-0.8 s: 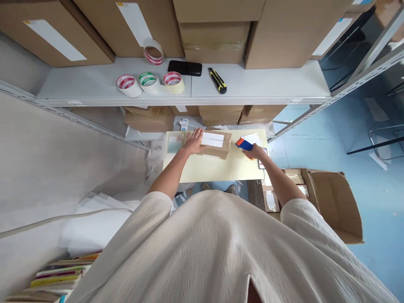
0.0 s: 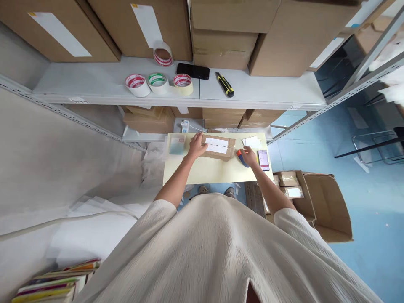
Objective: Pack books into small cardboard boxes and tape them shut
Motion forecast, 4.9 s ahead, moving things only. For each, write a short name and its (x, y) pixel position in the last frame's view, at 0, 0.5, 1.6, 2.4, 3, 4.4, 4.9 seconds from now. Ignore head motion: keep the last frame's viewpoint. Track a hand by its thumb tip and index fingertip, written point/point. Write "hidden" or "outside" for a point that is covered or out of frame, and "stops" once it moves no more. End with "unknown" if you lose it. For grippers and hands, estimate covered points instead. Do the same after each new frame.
wrapped pale blue book bundle: (177, 145) (177, 145) (177, 145) (177, 145) (177, 145) (177, 142) (178, 126)
left hand: (206, 144)/(204, 131) (199, 145)/(202, 139) (200, 143)/(196, 138) (183, 152)/(184, 149) (173, 150)/(163, 147) (185, 152)/(175, 146) (184, 139)/(174, 132)
right hand: (240, 150)/(242, 148) (230, 149)/(231, 139) unknown

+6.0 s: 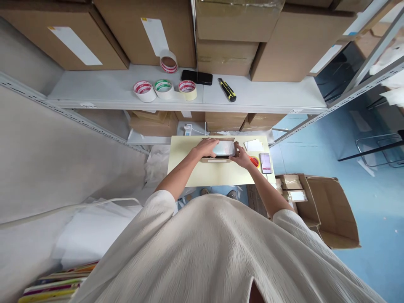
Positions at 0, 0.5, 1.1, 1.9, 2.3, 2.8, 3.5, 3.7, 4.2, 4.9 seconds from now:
blue and orange tape dispenser: (253, 162) (253, 162) (253, 162) (250, 160) (248, 160) (241, 154) (230, 144) stops
wrapped pale blue book bundle: (223, 148) (216, 152) (216, 152) hidden hidden hidden hidden hidden hidden hidden
left hand: (213, 156)/(218, 145) (205, 144)/(206, 139) (210, 156)/(209, 147) (214, 154)/(216, 143) (216, 160)/(215, 147) (212, 160)/(211, 148) (210, 159)/(212, 149) (207, 150)/(210, 142) (216, 145)/(214, 135) (215, 144)/(211, 135)
right hand: (229, 157)/(233, 143) (227, 155)/(233, 144) (227, 157)/(228, 149) (240, 154)/(242, 154) (243, 160)/(246, 161) unknown

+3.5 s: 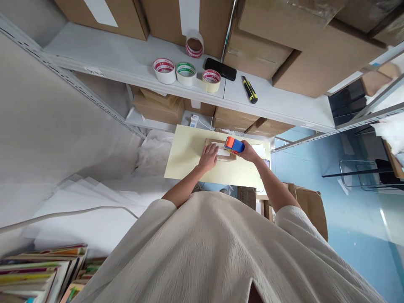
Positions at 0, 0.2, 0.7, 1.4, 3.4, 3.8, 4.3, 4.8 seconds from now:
blue and orange tape dispenser: (234, 145) (234, 145) (235, 145) (234, 143) (218, 143) stops
left hand: (216, 156)/(219, 147) (215, 147)/(219, 139) (225, 144)/(225, 133) (224, 142)/(222, 132) (203, 146)/(199, 141) (205, 149)/(199, 141) (203, 146)/(203, 145) (211, 152)/(205, 138)
right hand: (232, 153)/(238, 145) (231, 152)/(238, 145) (232, 153)/(238, 146) (231, 151)/(238, 145) (223, 151)/(226, 142) stops

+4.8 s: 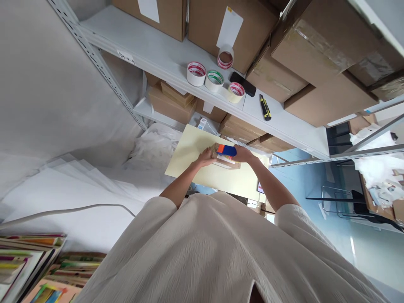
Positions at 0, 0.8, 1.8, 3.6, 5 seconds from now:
small cardboard box with white labels: (225, 160) (225, 160) (225, 156) (226, 157) (220, 152)
blue and orange tape dispenser: (227, 151) (229, 153) (259, 165) (252, 173) (250, 172)
left hand: (218, 157)/(213, 143) (217, 159)/(216, 144) (215, 158)/(214, 142) (213, 161)/(211, 150) (223, 165)/(225, 157)
right hand: (230, 158)/(233, 151) (236, 161)/(235, 153) (261, 173)/(259, 165) (236, 166)/(241, 156) (246, 174)/(246, 173)

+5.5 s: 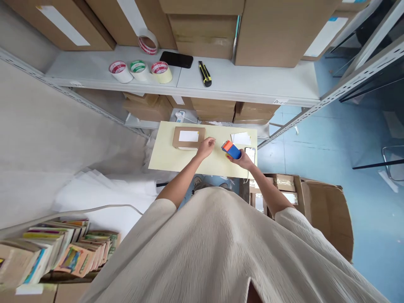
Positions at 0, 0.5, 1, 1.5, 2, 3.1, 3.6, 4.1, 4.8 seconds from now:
small cardboard box with white labels: (189, 138) (189, 138) (189, 138) (189, 138) (189, 138) (190, 140) (188, 138) (195, 139) (199, 134)
blue and orange tape dispenser: (231, 151) (232, 155) (227, 153) (222, 156) (210, 160) (206, 161) (207, 156) (208, 158) (208, 160)
left hand: (215, 143)/(216, 141) (224, 149)/(223, 144) (217, 147)/(215, 140) (209, 136)/(212, 127) (208, 142)/(213, 136) (203, 146)/(208, 143) (199, 148)/(208, 137) (208, 140)/(209, 125) (203, 156)/(213, 143)
right hand: (230, 160)/(236, 154) (233, 164)/(236, 157) (230, 162)/(232, 155) (220, 164)/(227, 162) (207, 166)/(213, 165) (203, 166)/(208, 164) (207, 161)/(211, 161) unknown

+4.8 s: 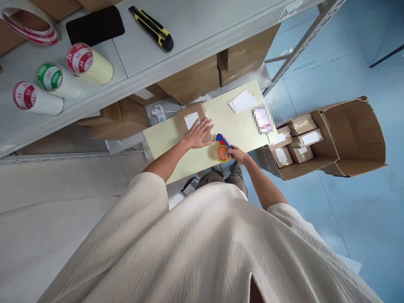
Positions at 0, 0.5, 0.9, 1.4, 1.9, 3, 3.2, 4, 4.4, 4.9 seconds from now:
small cardboard box with white labels: (196, 125) (194, 118) (192, 121) (194, 122) (199, 118) (198, 119) (196, 116) (197, 116) (195, 125) (191, 135)
blue and orange tape dispenser: (222, 147) (226, 147) (224, 148) (222, 145) (222, 143) (221, 147) (221, 151) (218, 146) (236, 149) (237, 76)
left hand: (213, 145)/(215, 125) (216, 127)/(211, 106) (215, 120)/(209, 103) (213, 133)/(209, 110) (214, 114)/(201, 102) (212, 135)/(212, 116) (215, 128)/(209, 109) (213, 123)/(209, 108) (209, 124)/(201, 108) (200, 132)/(197, 122)
right hand: (223, 152)/(224, 149) (227, 152)/(227, 149) (225, 152)/(226, 150) (222, 150)/(223, 148) (221, 149)/(223, 147) (221, 152)/(221, 150) (222, 155)/(222, 153) (218, 149)/(220, 144) (232, 151)/(238, 148) (242, 87)/(244, 80)

